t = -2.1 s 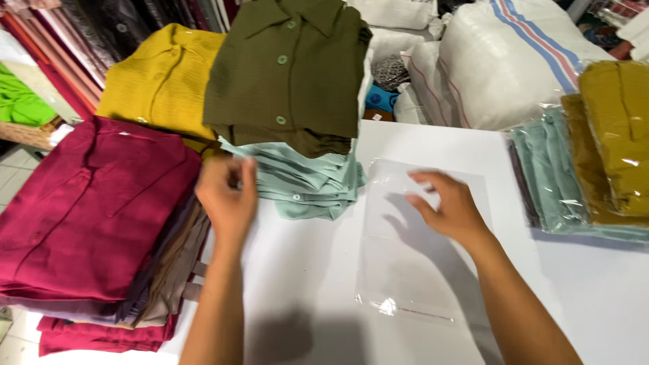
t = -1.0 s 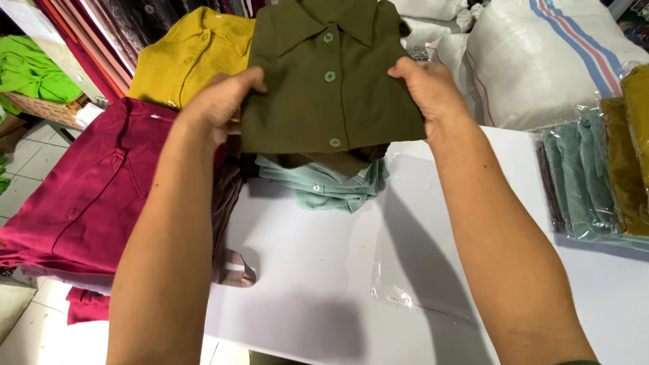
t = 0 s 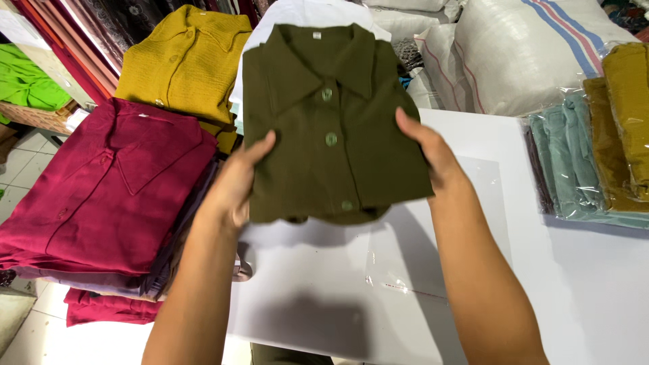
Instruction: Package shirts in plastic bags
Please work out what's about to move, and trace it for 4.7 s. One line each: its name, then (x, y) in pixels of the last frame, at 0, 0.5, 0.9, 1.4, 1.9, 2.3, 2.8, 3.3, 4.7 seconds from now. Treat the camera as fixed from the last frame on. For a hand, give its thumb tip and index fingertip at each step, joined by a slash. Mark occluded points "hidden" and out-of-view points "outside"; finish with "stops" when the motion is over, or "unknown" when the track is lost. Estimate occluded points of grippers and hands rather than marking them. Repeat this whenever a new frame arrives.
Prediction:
olive green folded shirt: (333, 124) (324, 260) (334, 264) stops
left hand: (285, 130)/(278, 127) (281, 268)/(278, 250) (286, 272)/(293, 264) (295, 200)/(283, 191) (285, 186)/(284, 197) (270, 221)/(256, 229) (363, 195)/(365, 186) (372, 191)/(374, 190) (275, 236)/(264, 256)
right hand: (381, 105)/(372, 116) (367, 261)/(365, 229) (382, 267)/(376, 235) (366, 196)/(372, 183) (352, 178)/(354, 182) (379, 209)/(385, 204) (386, 201)/(385, 198) (375, 211)/(378, 204) (386, 224)/(391, 222)

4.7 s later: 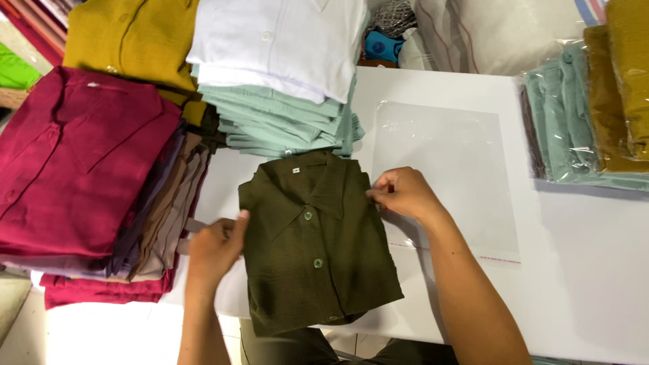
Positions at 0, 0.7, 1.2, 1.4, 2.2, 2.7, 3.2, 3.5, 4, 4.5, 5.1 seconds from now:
olive green folded shirt: (316, 241) (317, 241) (317, 233) (314, 232) (331, 219) (462, 199) (535, 227) (539, 231) (505, 240) (500, 241) (521, 226)
clear plastic bag: (444, 178) (444, 178) (444, 178) (444, 178) (444, 178) (415, 181) (429, 146) (429, 147) (431, 142) (443, 133) (446, 125)
left hand: (251, 213)/(243, 234) (291, 237)/(256, 246) (264, 227)/(263, 244) (292, 217)/(290, 231) (284, 203)/(302, 204) (404, 261)/(413, 251) (421, 217)/(420, 218) (421, 203)/(430, 201) (415, 204)/(425, 182) (426, 169)/(446, 159) (416, 185)/(446, 166)
right hand: (369, 196)/(374, 195) (342, 217)/(371, 219) (348, 208)/(364, 191) (328, 208)/(342, 191) (331, 223)/(355, 188) (475, 199)/(494, 167) (544, 244)/(571, 202) (552, 256)/(586, 212) (505, 271)/(518, 211) (505, 263)/(468, 220) (522, 224)/(519, 178)

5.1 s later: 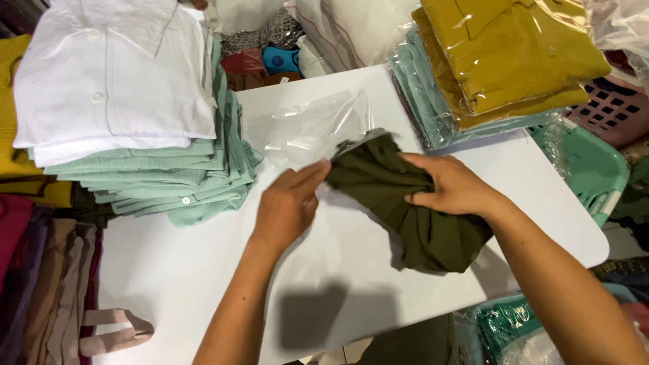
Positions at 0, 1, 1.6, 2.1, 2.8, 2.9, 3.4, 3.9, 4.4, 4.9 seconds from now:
olive green folded shirt: (411, 201) (370, 179) (375, 164) (362, 165) (356, 174) (350, 173) (342, 168) (331, 174) stops
clear plastic bag: (314, 132) (334, 127) (361, 144) (352, 140) (346, 142) (346, 141) (328, 142) (316, 146) (312, 145) (309, 148)
left hand: (310, 195)/(327, 170) (358, 200)/(384, 176) (349, 234)/(346, 205) (335, 219)/(332, 202) (314, 210)/(326, 197) (320, 209)/(329, 194) (307, 207)/(316, 191) (311, 209)/(316, 201) (312, 210)/(316, 202) (317, 212)/(320, 204)
right hand: (411, 199)/(397, 159) (382, 199)/(378, 166) (386, 180)/(402, 129) (377, 170)/(391, 129) (359, 170)/(379, 137) (355, 177)/(367, 135) (348, 165)/(358, 117) (343, 172)/(335, 159) (311, 150)/(339, 127) (309, 149)/(337, 110)

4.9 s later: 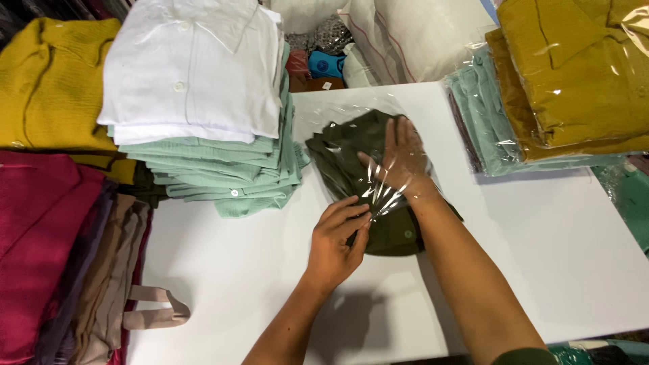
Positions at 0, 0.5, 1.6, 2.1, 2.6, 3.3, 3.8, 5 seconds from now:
left hand: (368, 222)/(372, 215) (350, 214)/(354, 210) (300, 191)/(306, 191) (322, 196)/(326, 203) (318, 187)/(324, 197) (341, 193)/(335, 201) (332, 194)/(333, 203) (332, 203)/(304, 187)
right hand: (358, 158)/(391, 121) (342, 164)/(334, 138) (352, 185)/(329, 167) (331, 209)/(319, 178) (343, 210)/(327, 188) (375, 177)/(411, 146) (330, 227)/(333, 186) (409, 222)/(409, 205)

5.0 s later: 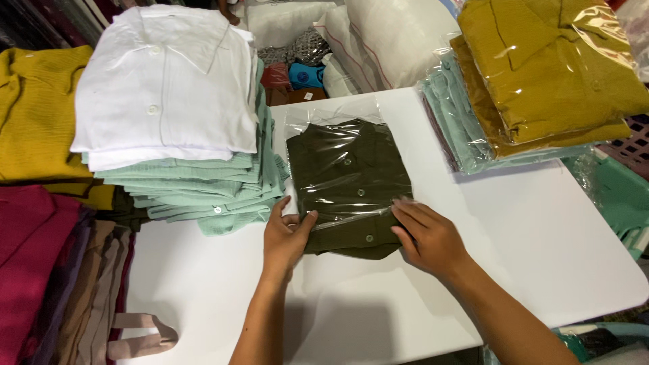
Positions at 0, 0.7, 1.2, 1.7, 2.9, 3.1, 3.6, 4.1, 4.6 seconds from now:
olive green folded shirt: (351, 189) (350, 184) (355, 187) (350, 176) (348, 168) (349, 169) (347, 167) (347, 162) (344, 160)
left hand: (314, 214)/(287, 200) (337, 247)/(305, 187) (323, 240)/(307, 195) (322, 222)/(307, 191) (318, 206)/(306, 189) (320, 231)/(303, 188) (313, 219)/(317, 202) (323, 223)/(320, 202) (328, 217)/(326, 202)
right hand: (392, 227)/(390, 210) (395, 205)/(401, 185) (396, 219)/(406, 188) (404, 204)/(405, 176) (400, 193)/(415, 196) (395, 214)/(407, 174) (403, 195)/(403, 180) (402, 198)/(410, 178) (398, 190)/(404, 179)

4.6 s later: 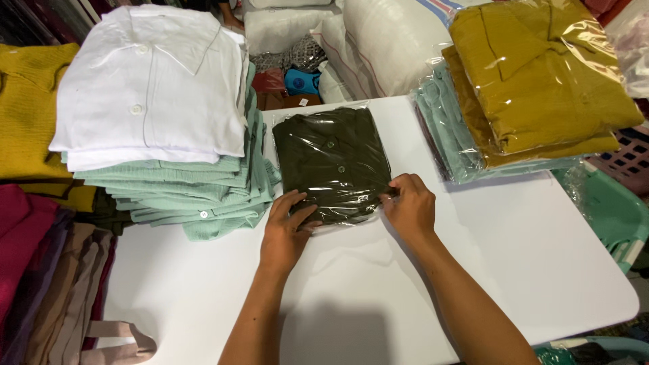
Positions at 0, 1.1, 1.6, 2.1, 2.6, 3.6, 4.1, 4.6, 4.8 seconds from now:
olive green folded shirt: (334, 166) (333, 159) (334, 165) (343, 191) (336, 193) (340, 210) (337, 212) (347, 209) (342, 187)
clear plastic bag: (334, 166) (335, 164) (334, 168) (345, 195) (336, 196) (340, 213) (338, 215) (348, 212) (342, 189)
left hand: (316, 224)/(314, 209) (301, 204)/(303, 205) (308, 226)/(313, 218) (297, 200)/(286, 213) (305, 211)/(288, 206) (288, 206)/(290, 224) (292, 216)/(294, 237) (312, 248)/(299, 241) (314, 217)/(298, 212)
right hand: (388, 198)/(393, 187) (399, 188)/(406, 194) (407, 213)/(377, 189) (418, 208)/(405, 198) (331, 161)/(329, 155) (323, 155)/(306, 144) (325, 139)/(313, 131) (400, 209)/(406, 208) (402, 188)/(406, 185)

